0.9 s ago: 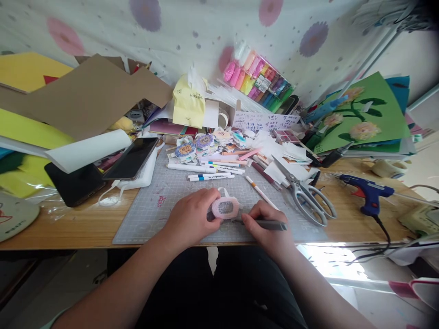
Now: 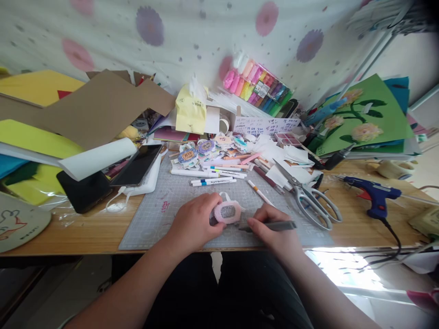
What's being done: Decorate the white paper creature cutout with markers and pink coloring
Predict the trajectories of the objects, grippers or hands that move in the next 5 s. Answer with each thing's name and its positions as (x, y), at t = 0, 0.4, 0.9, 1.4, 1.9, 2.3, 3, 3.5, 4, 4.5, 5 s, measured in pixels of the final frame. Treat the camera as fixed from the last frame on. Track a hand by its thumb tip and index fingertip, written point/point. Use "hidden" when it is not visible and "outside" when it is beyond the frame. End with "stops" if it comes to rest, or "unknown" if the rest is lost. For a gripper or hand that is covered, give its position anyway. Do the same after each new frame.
gray marker: (271, 227) (284, 226) (274, 230) (264, 235) (261, 237) (264, 235) (264, 234) (269, 232) (271, 240) (251, 247) (255, 245)
left hand: (219, 222)/(219, 212) (225, 222)/(214, 209) (225, 221)/(214, 213) (226, 223)/(216, 217) (223, 224)/(216, 218) (223, 223)/(216, 218) (223, 225)/(215, 219) (223, 225)/(213, 221) (213, 228)/(219, 198) (214, 228)/(223, 205) (213, 228)/(221, 205)
right hand: (248, 218)/(259, 229) (262, 212)/(270, 223) (250, 224)/(260, 227) (242, 230)/(251, 236) (241, 232)/(251, 238) (242, 229)/(252, 237) (244, 229)/(253, 236) (247, 229)/(258, 236) (249, 229)/(258, 238) (231, 238)/(241, 248) (233, 237)/(243, 248)

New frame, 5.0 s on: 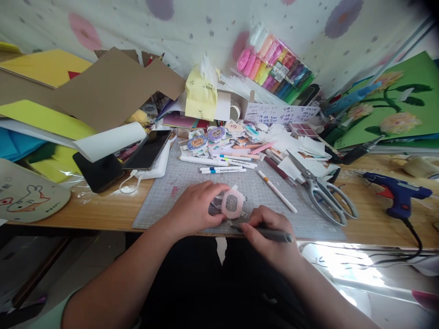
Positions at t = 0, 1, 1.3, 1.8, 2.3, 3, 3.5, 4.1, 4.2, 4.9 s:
pink and white paper creature cutout: (233, 204) (232, 203) (232, 203) (231, 203) (233, 204) (239, 201) (243, 208) stops
gray marker: (265, 233) (264, 230) (263, 231) (264, 232) (302, 222) (311, 222) (288, 213) (283, 213) stops
left hand: (221, 214)/(230, 192) (221, 214)/(230, 192) (222, 215)/(230, 192) (221, 215)/(230, 192) (222, 213)/(234, 190) (230, 213)/(230, 197) (227, 206)/(235, 202) (228, 200)/(237, 199) stops
right hand: (242, 224)/(253, 235) (243, 222)/(253, 232) (239, 224)/(250, 234) (242, 221)/(252, 232) (283, 208)/(290, 219) (294, 208)/(293, 215) (267, 205)/(277, 215) (263, 207)/(274, 217) stops

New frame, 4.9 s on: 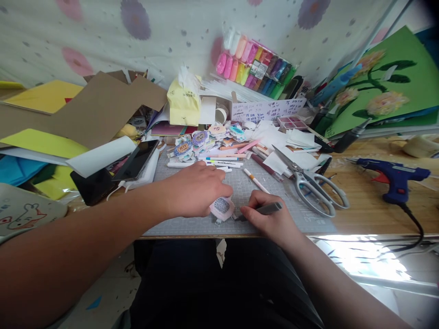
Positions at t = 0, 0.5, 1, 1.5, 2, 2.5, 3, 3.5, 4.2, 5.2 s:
pink and white paper creature cutout: (222, 207) (221, 207) (221, 207) (220, 207) (209, 195) stops
gray marker: (261, 211) (260, 211) (260, 210) (259, 212) (275, 207) (263, 237) (263, 242) (251, 235) (257, 245) (270, 203)
gray marker cap: hidden hidden hidden hidden hidden (201, 227) (201, 235) (203, 237) (210, 254) (243, 199)
left hand: (207, 203)/(219, 201) (208, 203)/(219, 200) (208, 202)/(219, 200) (207, 202)/(218, 200) (182, 204)/(188, 196) (201, 232)/(203, 226) (201, 240)/(203, 236) (204, 241)/(207, 237) (220, 261)/(217, 257) (206, 181)/(205, 185)
right hand: (242, 207)/(253, 217) (243, 206)/(254, 216) (242, 206)/(253, 216) (242, 208)/(254, 217) (257, 197)/(264, 206) (256, 232)/(259, 234) (252, 235)/(256, 237) (246, 232)/(251, 235) (242, 244)/(243, 255) (253, 195)/(257, 205)

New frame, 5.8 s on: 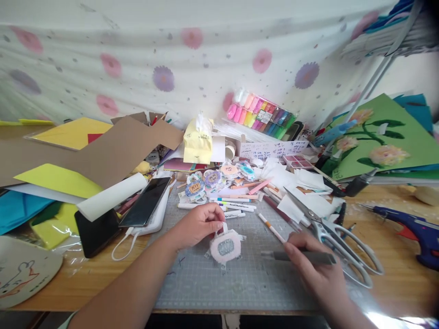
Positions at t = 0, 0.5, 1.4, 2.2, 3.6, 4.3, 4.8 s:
pink and white paper creature cutout: (226, 247) (211, 222) (235, 244) stops
gray marker: (303, 258) (249, 197) (256, 212) (240, 204) stops
gray marker cap: (268, 254) (238, 177) (245, 187) hidden hidden hidden hidden
white marker with purple band: hidden hidden hidden (228, 196) (232, 200) (242, 201) (223, 184)
white marker cap: hidden hidden hidden hidden (213, 199) (216, 209) hidden
left hand: (224, 224)/(222, 223) (212, 203)/(209, 204) (210, 207)/(210, 211) (204, 201)/(207, 204) (213, 206)/(216, 196) (222, 209)/(221, 211) (208, 196)/(209, 198)
right hand: (286, 242)/(291, 258) (238, 212)/(231, 198) (248, 249)/(242, 221) (252, 199)/(246, 195) (251, 202)/(251, 203) (252, 201)/(252, 196) (250, 197)/(248, 201)

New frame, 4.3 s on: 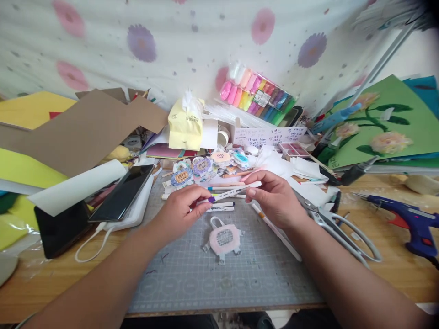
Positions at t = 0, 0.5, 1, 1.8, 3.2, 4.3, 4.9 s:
white marker with purple band: (232, 192) (212, 173) (205, 176) (202, 223) (222, 191) (235, 201) (256, 203)
white marker cap: (202, 201) hidden hidden hidden hidden (209, 199) (216, 204)
white marker with lime green band: (212, 196) (212, 196) (214, 199) (266, 216) (227, 185) (242, 202) hidden
left hand: (209, 201)/(208, 203) (194, 186)/(195, 189) (193, 188)/(190, 191) (229, 229)/(221, 245) (208, 199)/(204, 201) (215, 203)/(215, 201) (211, 200)/(205, 211)
right hand: (243, 192)/(244, 187) (241, 187)/(239, 192) (242, 196)/(240, 198) (234, 225)/(239, 232) (232, 209)/(256, 173) (247, 191)/(245, 199) (258, 185)/(251, 196)

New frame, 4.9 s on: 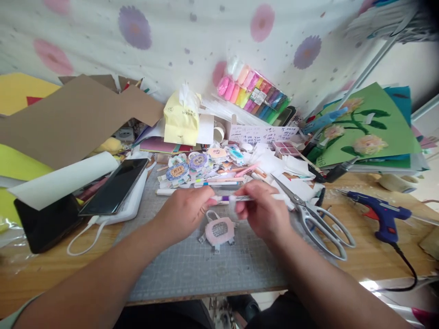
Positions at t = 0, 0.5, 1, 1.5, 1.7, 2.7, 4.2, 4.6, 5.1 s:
white marker with purple band: (252, 198) (261, 220) (252, 224) (251, 225) (253, 225) (258, 222) (253, 226) (254, 225) (256, 222)
white marker cap: (214, 199) (206, 204) (205, 222) (209, 225) stops
left hand: (210, 195)/(203, 206) (208, 212)/(213, 212) (212, 246)/(211, 227) (213, 250)/(214, 230) (213, 250)/(214, 231) (213, 252)/(214, 231) (213, 253)/(214, 231) (213, 252)/(214, 231) (213, 249)/(213, 231)
right hand: (256, 181)/(249, 192) (232, 218)/(244, 223) (225, 221)/(236, 227) (224, 222)/(235, 228) (226, 222)/(236, 228) (231, 218)/(241, 226) (225, 223)/(236, 229) (228, 221)/(239, 229) (229, 219)/(239, 226)

